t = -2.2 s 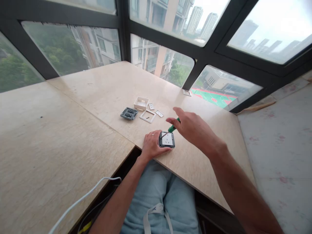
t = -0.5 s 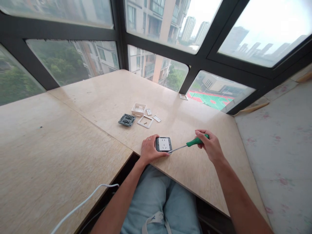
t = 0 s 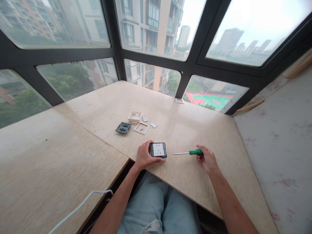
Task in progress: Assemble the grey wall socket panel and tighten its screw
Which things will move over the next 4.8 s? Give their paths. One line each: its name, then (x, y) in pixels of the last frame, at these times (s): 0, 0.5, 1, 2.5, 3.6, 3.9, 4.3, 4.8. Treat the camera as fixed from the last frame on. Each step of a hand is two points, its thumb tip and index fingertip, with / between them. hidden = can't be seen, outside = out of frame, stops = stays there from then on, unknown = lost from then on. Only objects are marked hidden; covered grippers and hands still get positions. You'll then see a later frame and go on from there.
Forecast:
green-handled screwdriver: (192, 153) (193, 155) (193, 161) (189, 160) stops
grey socket panel with white face: (158, 150) (157, 146) (130, 135) (131, 138) (138, 143) stops
white socket back box: (161, 159) (159, 151) stops
left hand: (163, 160)/(154, 144) (161, 154)/(153, 142) (121, 134)/(135, 134) (123, 135)/(139, 136) (143, 148)/(131, 139) (143, 145)/(131, 137) (143, 146)/(130, 136) (164, 149)/(159, 138)
right hand: (197, 144)/(199, 148) (199, 146)/(200, 148) (197, 147)/(197, 148) (190, 147)/(194, 149) (192, 147)/(194, 149) (192, 148)/(194, 150) stops

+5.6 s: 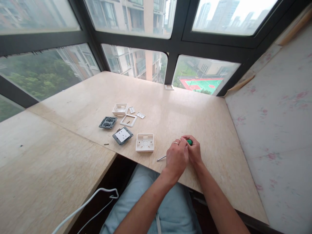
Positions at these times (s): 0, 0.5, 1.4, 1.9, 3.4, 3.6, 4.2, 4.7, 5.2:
green-handled screwdriver: (188, 142) (181, 146) (169, 137) (155, 132) (142, 131) stops
grey socket panel with white face: (123, 135) (123, 135) (116, 136) (110, 135) stops
white socket back box: (145, 142) (145, 142) (133, 135) (129, 128) stops
white square cover frame: (169, 87) (169, 87) (169, 87) (169, 87) (169, 87) (168, 87) (168, 94) (148, 102) (133, 114)
left hand: (185, 146)/(187, 144) (183, 154)/(185, 154) (139, 143)/(141, 145) (129, 136)/(136, 134) (154, 145)/(158, 143) stops
right hand: (182, 138)/(182, 140) (183, 136)/(184, 139) (173, 143)/(170, 136) (155, 142)/(153, 131) (166, 95)/(167, 93) (166, 94)/(167, 91) (166, 97)/(167, 95) (147, 109)/(147, 106) (134, 119)/(134, 115)

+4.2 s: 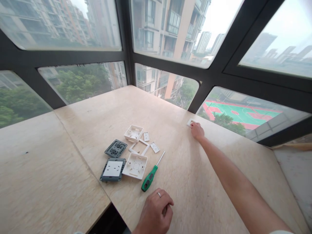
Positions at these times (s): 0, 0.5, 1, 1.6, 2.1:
white square cover frame: (192, 124) (168, 132) (147, 143) stops
left hand: (165, 206)/(172, 208) (167, 207)/(173, 208) (166, 208)/(173, 208) (163, 208)/(170, 210) (156, 221)/(164, 224)
right hand: (188, 126)/(190, 124) (164, 139)/(165, 135) (146, 149)/(147, 144) (164, 173)/(158, 177) outside

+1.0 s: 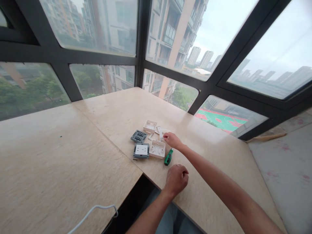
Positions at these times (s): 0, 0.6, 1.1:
left hand: (183, 175)/(188, 175) (181, 175)/(186, 175) (178, 182)/(183, 183)
right hand: (161, 138)/(161, 135) (181, 152)/(176, 154) (227, 189)/(224, 192)

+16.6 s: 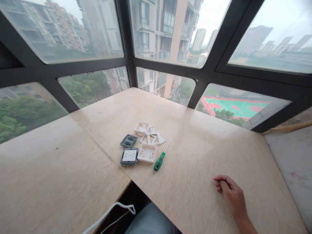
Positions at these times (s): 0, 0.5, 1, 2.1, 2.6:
right hand: (220, 180)/(216, 179) (221, 183)/(217, 181) (220, 189)/(219, 190) (221, 191)/(222, 192) (219, 199)/(222, 203)

